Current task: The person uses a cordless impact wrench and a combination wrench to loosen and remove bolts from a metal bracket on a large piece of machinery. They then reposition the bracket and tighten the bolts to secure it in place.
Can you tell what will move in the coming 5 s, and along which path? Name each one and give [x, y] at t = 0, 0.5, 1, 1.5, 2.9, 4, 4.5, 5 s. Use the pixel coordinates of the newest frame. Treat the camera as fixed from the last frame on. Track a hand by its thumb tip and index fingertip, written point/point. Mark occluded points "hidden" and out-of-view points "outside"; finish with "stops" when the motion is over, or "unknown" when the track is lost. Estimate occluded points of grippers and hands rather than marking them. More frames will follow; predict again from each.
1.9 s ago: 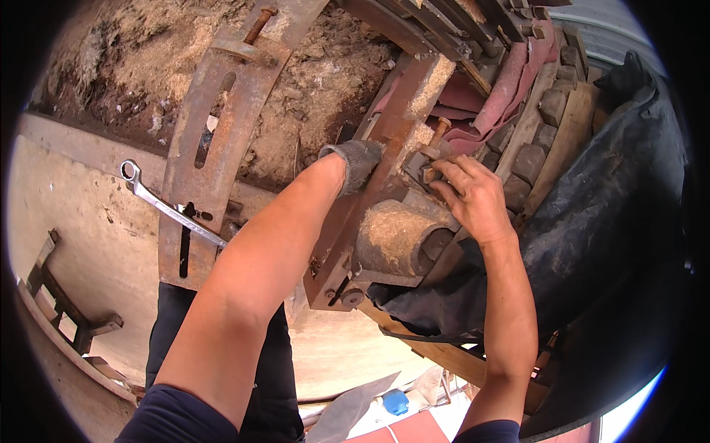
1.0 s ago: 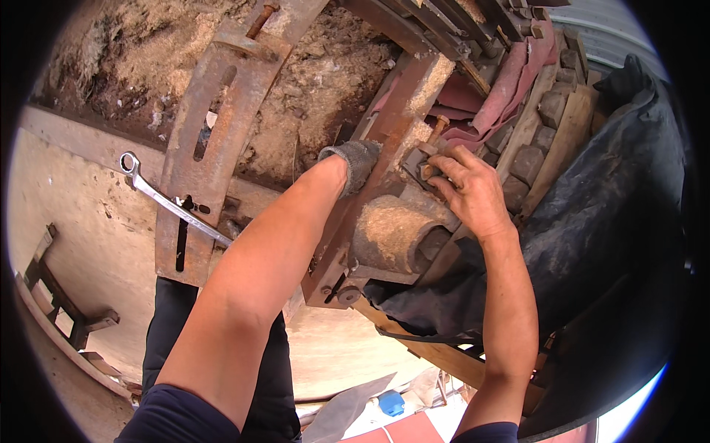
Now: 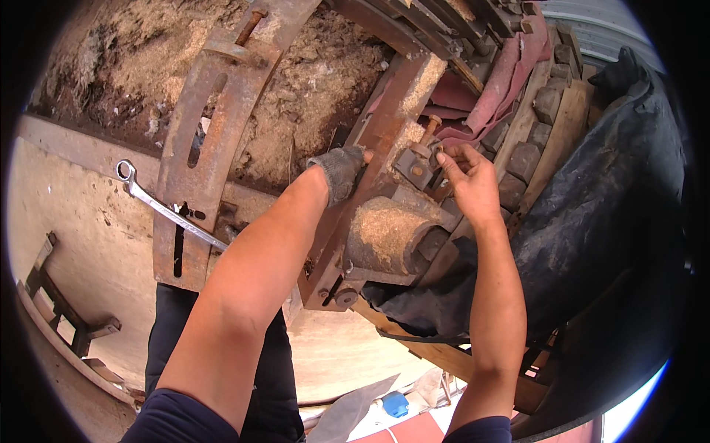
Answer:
rectangular steel washer plate: [414, 168] [408, 166] [413, 165] [424, 158] [463, 161] [454, 261] [335, 335] [333, 339]
long dark bolt: [417, 171] [413, 168] hidden hidden hidden hidden [287, 290] [283, 341]
left hand: [369, 154]/[371, 163] [362, 171]/[362, 170] [379, 163]/[384, 168] [383, 163]/[382, 167] [379, 171]/[376, 169] [323, 111]/[332, 110] [282, 245]/[290, 233] [293, 327]/[291, 317]
right hand: [441, 159]/[451, 157] [423, 187]/[432, 167] [400, 162]/[443, 182] [412, 162]/[447, 168] [470, 148]/[464, 160] [443, 255]/[458, 240] [319, 322]/[326, 324] [318, 324]/[320, 329]

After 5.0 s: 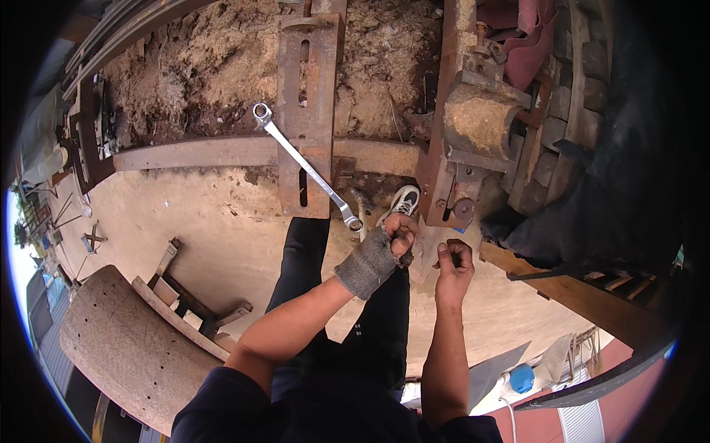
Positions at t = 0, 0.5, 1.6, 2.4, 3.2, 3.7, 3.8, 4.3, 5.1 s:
steel hex nut: [498, 53] hidden hidden [521, 36] outside stops
rectangular steel washer plate: [455, 257] hidden outside stops
long dark bolt: [404, 255] [367, 215] [246, 207] [261, 204] [235, 204] [290, 239] [311, 248] [313, 258] [302, 259]
left hand: [412, 236]/[411, 231] [380, 239]/[368, 213] [232, 172]/[247, 176] [243, 168]/[262, 172] [220, 172]/[235, 175] [295, 204]/[300, 201] [318, 216]/[322, 211] [322, 224]/[326, 221] [310, 225]/[313, 222]
right hand: [440, 245]/[443, 252] [380, 176]/[371, 188] [426, 9]/[428, 6] [514, 46]/[525, 45] outside [459, 217]/[488, 202] [455, 206]/[490, 195] [448, 168]/[475, 172] [468, 178]/[488, 175]

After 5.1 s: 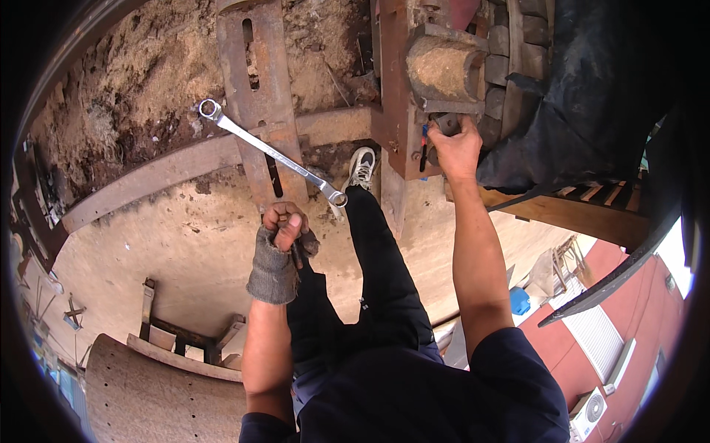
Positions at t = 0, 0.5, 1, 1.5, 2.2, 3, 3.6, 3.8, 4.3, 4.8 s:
silver double-ended ring wrench: [273, 153] [273, 153] [273, 153] [273, 153] [273, 153] [273, 153] [274, 152] [270, 174] [271, 182] [267, 183]
rusty curved cradle bracket: [444, 71] [444, 71] [444, 71] [442, 75] [442, 85] [421, 96] [349, 114] [300, 112] [281, 86] [281, 79]
long dark bolt: [298, 253] [301, 252] [305, 246] [290, 236] [313, 237] hidden hidden hidden hidden hidden
small rusty washer plate: [448, 124] [447, 163] [465, 150] [443, 159] stops
left hand: [296, 214]/[296, 210] [300, 214]/[301, 210] [304, 209]/[306, 205] [283, 200]/[283, 200] [315, 208]/[308, 209] [310, 189]/[311, 155] [298, 175]/[296, 154] [300, 185]/[298, 170] [300, 192]/[298, 176] [294, 193]/[294, 173]
right hand: [434, 126]/[451, 120] [432, 164]/[454, 153] [443, 136]/[483, 121] [464, 55]/[442, 28] [465, 56]/[442, 35] [458, 73]/[440, 45] [384, 73]/[358, 45] [322, 64]/[306, 47] [284, 48]/[265, 31] [284, 39]/[270, 21]

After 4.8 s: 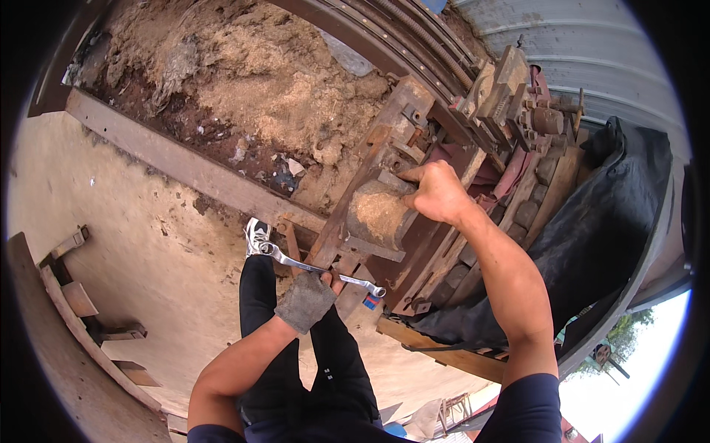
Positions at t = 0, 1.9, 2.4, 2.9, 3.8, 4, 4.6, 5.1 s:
rusty curved cradle bracket: [379, 213] [367, 207] [371, 211] [372, 210] [367, 211] [367, 211] [367, 212] [378, 214]
left hand: [326, 286]/[335, 272] [332, 241]/[329, 245] [348, 253]/[343, 253] [339, 253]/[333, 249] [332, 252]/[323, 249] [330, 253]/[323, 251] [340, 253]/[334, 251] [337, 255]/[333, 256]
right hand: [410, 199]/[405, 174] [399, 190]/[404, 175] [405, 196]/[411, 181] [407, 199]/[411, 185] [400, 201]/[406, 187] [401, 201]/[408, 186] [398, 203]/[405, 185] [414, 208]/[429, 184]

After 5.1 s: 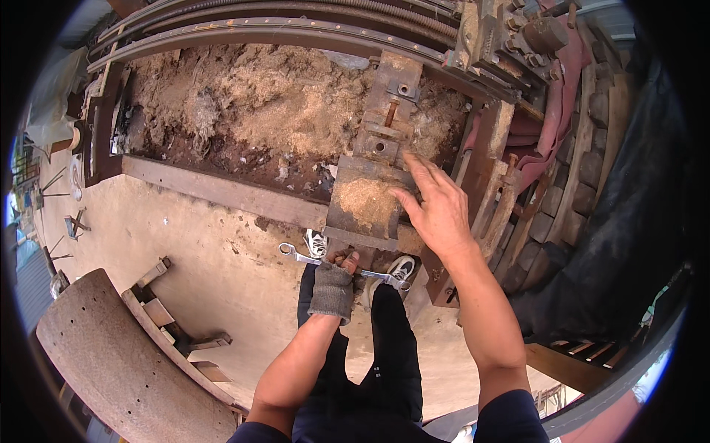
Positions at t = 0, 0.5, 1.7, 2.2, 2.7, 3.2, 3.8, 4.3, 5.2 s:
long dark bolt: hidden [386, 294] [363, 163] [352, 166] hidden hidden hidden hidden [393, 158]
left hand: [353, 248]/[354, 250] [351, 274]/[367, 263] [357, 138]/[358, 152] [359, 141]/[353, 151] [356, 138]/[357, 151] [358, 140]/[363, 153] [363, 146]/[373, 156] [365, 147]/[376, 157] [362, 146]/[384, 151]
right hand: [400, 187]/[412, 156] [387, 306]/[403, 283] [418, 206]/[421, 200] [424, 191]/[439, 181] [383, 184]/[391, 164] [384, 184]/[391, 163] [384, 184]/[391, 163] [383, 185]/[393, 163] [394, 155]/[390, 142]

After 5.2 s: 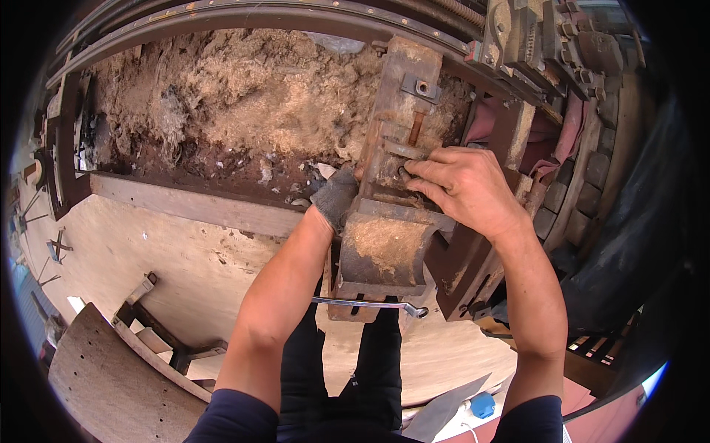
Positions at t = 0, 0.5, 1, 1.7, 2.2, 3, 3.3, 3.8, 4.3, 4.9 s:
steel hex nut: [423, 87] [423, 87] [423, 87] [439, 92] [422, 179] [413, 178] [409, 175] stops
rectangular steel washer plate: [420, 90] [420, 90] [420, 90] [431, 89] [407, 176] stops
long dark bolt: [404, 173] [405, 174] [407, 176] [407, 174] [412, 174] [420, 176] [416, 175] [410, 175] [406, 178] [409, 173]
left hand: [367, 159]/[392, 162] [385, 168]/[397, 160] [391, 168]/[395, 161] [386, 164]/[391, 156] [384, 161]/[395, 158] [376, 161]/[393, 155] [374, 162]/[398, 159] [384, 164]/[401, 156] [382, 162]/[397, 153] [388, 167]/[395, 157]
right hand: [420, 186]/[415, 169] [427, 191]/[411, 177] [457, 106]/[458, 91] [443, 106]/[449, 87] [429, 197]/[428, 163] [428, 192]/[423, 170] [424, 189]/[419, 169] [425, 190]/[419, 169] [428, 180]/[431, 168] [424, 183]/[427, 170]

